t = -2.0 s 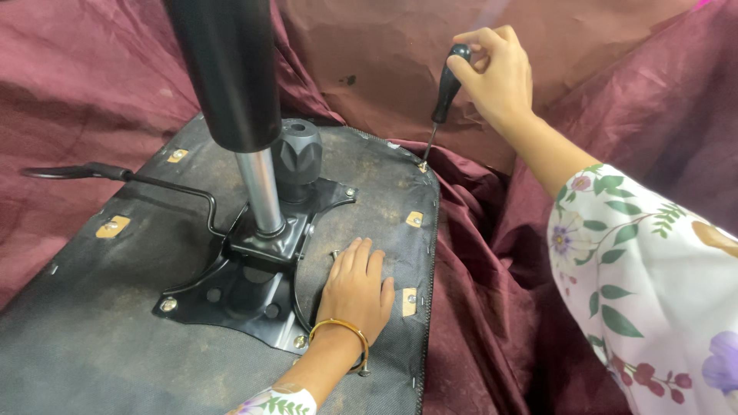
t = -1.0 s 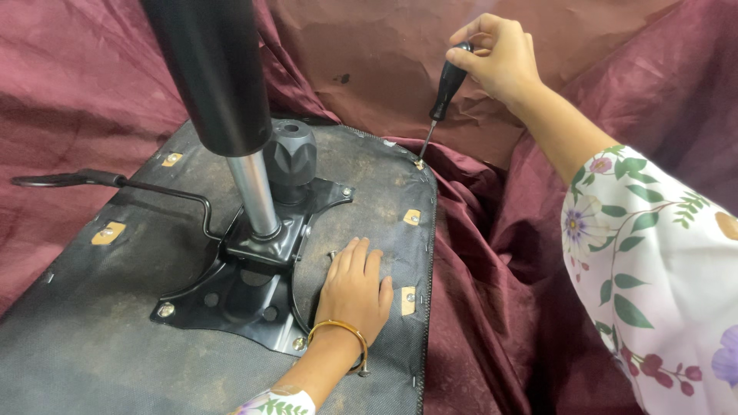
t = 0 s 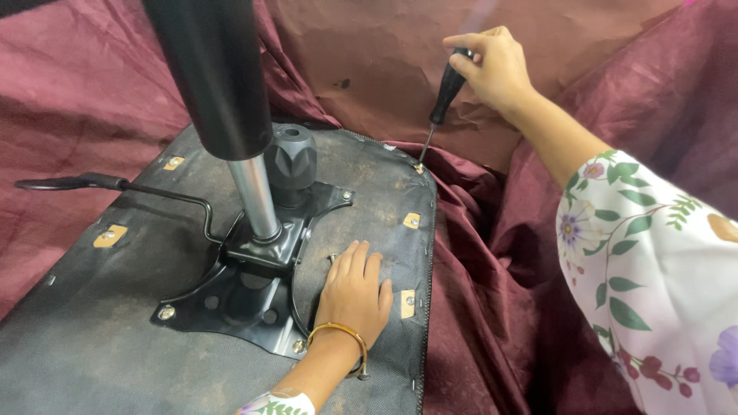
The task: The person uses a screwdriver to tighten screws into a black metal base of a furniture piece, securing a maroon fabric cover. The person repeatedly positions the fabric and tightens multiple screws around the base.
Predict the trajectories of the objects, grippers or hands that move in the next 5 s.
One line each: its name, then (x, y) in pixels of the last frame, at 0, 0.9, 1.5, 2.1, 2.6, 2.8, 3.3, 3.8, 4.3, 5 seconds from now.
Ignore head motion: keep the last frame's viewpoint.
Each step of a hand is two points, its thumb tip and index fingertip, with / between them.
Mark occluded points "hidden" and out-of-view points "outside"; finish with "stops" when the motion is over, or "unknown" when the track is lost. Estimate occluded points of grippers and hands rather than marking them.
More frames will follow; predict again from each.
black-handled screwdriver: (443, 104) (445, 102) (457, 119) (410, 231) (388, 227) (391, 271) (401, 252) (399, 250) (397, 244) (400, 225)
left hand: (388, 283)/(375, 256) (387, 282)/(374, 254) (386, 281)/(375, 253) (377, 258)/(373, 238) (388, 227)/(379, 207) (394, 213)/(384, 193) (421, 209)/(401, 176) (436, 204)/(414, 162) (441, 195)/(417, 152) (367, 172)/(357, 167)
right hand: (455, 62)/(449, 42) (455, 62)/(465, 48) (481, 94)/(477, 81) (398, 259)/(411, 226) (382, 294)/(394, 258) (385, 292)/(396, 262) (386, 286)/(392, 254) (381, 281)/(389, 254) (385, 280)/(390, 250) (393, 278)/(393, 248)

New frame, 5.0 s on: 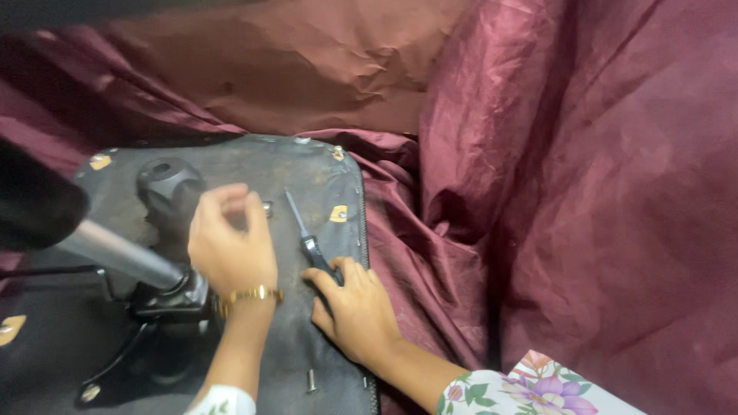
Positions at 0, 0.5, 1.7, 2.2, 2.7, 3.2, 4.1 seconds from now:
black-handled screwdriver: (311, 246) (301, 250) (305, 258) (307, 255) (307, 259) (364, 195) hidden
left hand: (253, 201)/(241, 198) (141, 242)/(58, 281) (62, 152)/(32, 162) (64, 151)/(42, 172) (86, 152)/(33, 163) (296, 256)/(254, 238) (356, 179)/(337, 167)
right hand: (318, 305)/(308, 273) (311, 312)/(301, 279) (313, 321)/(305, 287) (315, 320)/(306, 287) (319, 320)/(308, 286) (376, 211)/(384, 188) (334, 255)/(364, 239)

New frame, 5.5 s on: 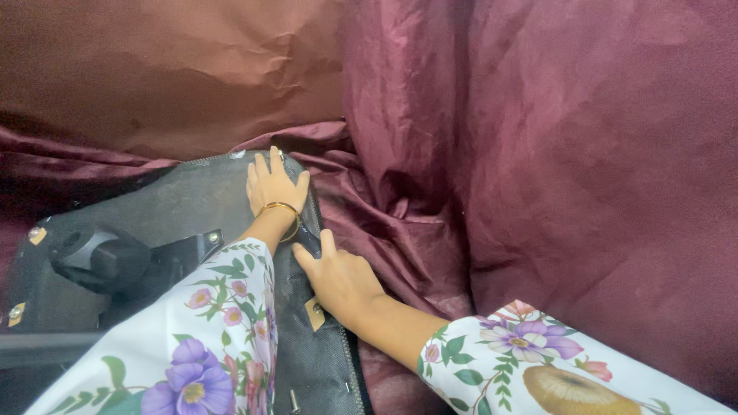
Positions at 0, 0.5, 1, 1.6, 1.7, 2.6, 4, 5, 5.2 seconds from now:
black-handled screwdriver: (306, 237) (295, 225) (306, 192) (296, 136) (287, 136) (256, 109) (265, 129) (274, 123) (267, 126)
left hand: (307, 176)/(272, 147) (293, 170)/(278, 153) (277, 162)/(275, 153) (280, 167)/(276, 155) (279, 167)/(276, 154) (278, 167)/(272, 155) (283, 169)/(272, 156) (288, 170)/(269, 149) (291, 172)/(271, 149)
right hand: (320, 275)/(298, 244) (317, 280)/(294, 247) (318, 195)/(328, 179) (297, 120)/(315, 106) (284, 115)/(302, 99) (254, 83)/(264, 59) (266, 104)/(278, 81) (269, 99)/(285, 81) (249, 102)/(265, 79)

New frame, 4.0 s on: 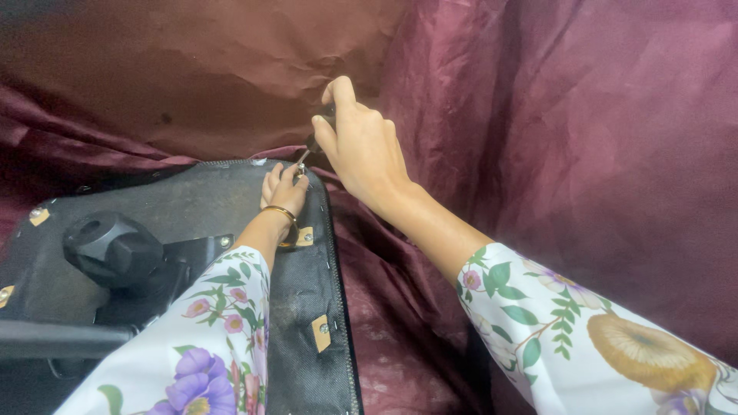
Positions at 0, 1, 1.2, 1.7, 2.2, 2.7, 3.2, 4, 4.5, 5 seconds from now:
black-handled screwdriver: (312, 142) (320, 137) (313, 139) (313, 135) (315, 131) (317, 137) (307, 146) (296, 161) (289, 169) (293, 132)
left hand: (306, 180)/(297, 166) (311, 181)/(295, 159) (314, 184)/(297, 159) (319, 194)/(292, 166) (324, 204)/(294, 174) (327, 208)/(296, 176) (328, 207)/(299, 175) (333, 206)/(303, 182) (188, 350)/(178, 328) (22, 296)/outside
right hand: (318, 118)/(332, 99) (320, 115)/(337, 100) (301, 115)/(320, 96) (310, 108)/(328, 90) (311, 103)/(330, 83) (316, 113)/(333, 94) (301, 136)/(310, 111) (295, 167)/(300, 142) (279, 141)/(281, 115) (281, 105)/(286, 71)

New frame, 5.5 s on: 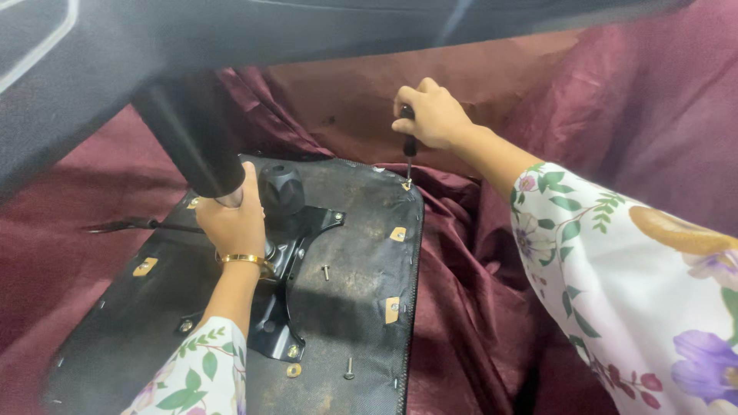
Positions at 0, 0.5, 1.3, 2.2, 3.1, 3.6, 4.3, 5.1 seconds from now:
black-handled screwdriver: (409, 142) (409, 140) (416, 138) (409, 136) (406, 135) (405, 134) (402, 130) (410, 116)
left hand: (247, 166)/(248, 187) (246, 167)/(231, 183) (213, 98)/(176, 89) (248, 197)/(149, 198) (393, 203)/(377, 186) (389, 211)/(390, 184) (393, 212)/(385, 181) (406, 123)/(400, 99)
right hand: (394, 129)/(399, 110) (406, 115)/(403, 98) (423, 116)/(419, 96) (409, 105)/(410, 98) (405, 116)/(408, 88) (404, 114)/(409, 90) (401, 111)/(392, 89) (404, 89)/(409, 74)

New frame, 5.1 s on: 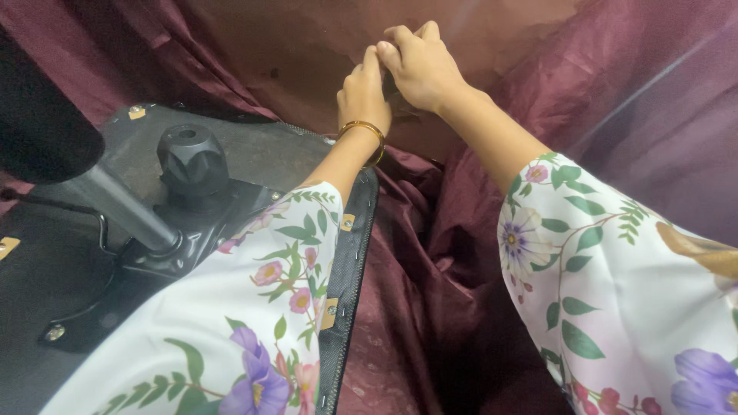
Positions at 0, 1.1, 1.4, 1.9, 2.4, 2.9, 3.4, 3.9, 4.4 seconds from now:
black-handled screwdriver: (387, 85) (370, 99) (373, 99) (371, 103) (376, 99) (375, 101) (372, 106) (378, 115) (410, 109)
left hand: (382, 93)/(378, 64) (382, 111)/(363, 75) (386, 112)/(363, 67) (380, 108)/(368, 58) (387, 109)/(367, 67) (387, 107)/(377, 88) (390, 116)/(376, 101) (381, 124)/(375, 110) (366, 168)/(361, 151)
right hand: (384, 51)/(391, 36) (368, 66)/(363, 36) (365, 65)/(362, 41) (378, 65)/(358, 57) (377, 73)/(371, 50) (370, 78)/(391, 63) (362, 88)/(379, 68) (370, 100)/(383, 79) (418, 76)/(431, 74)

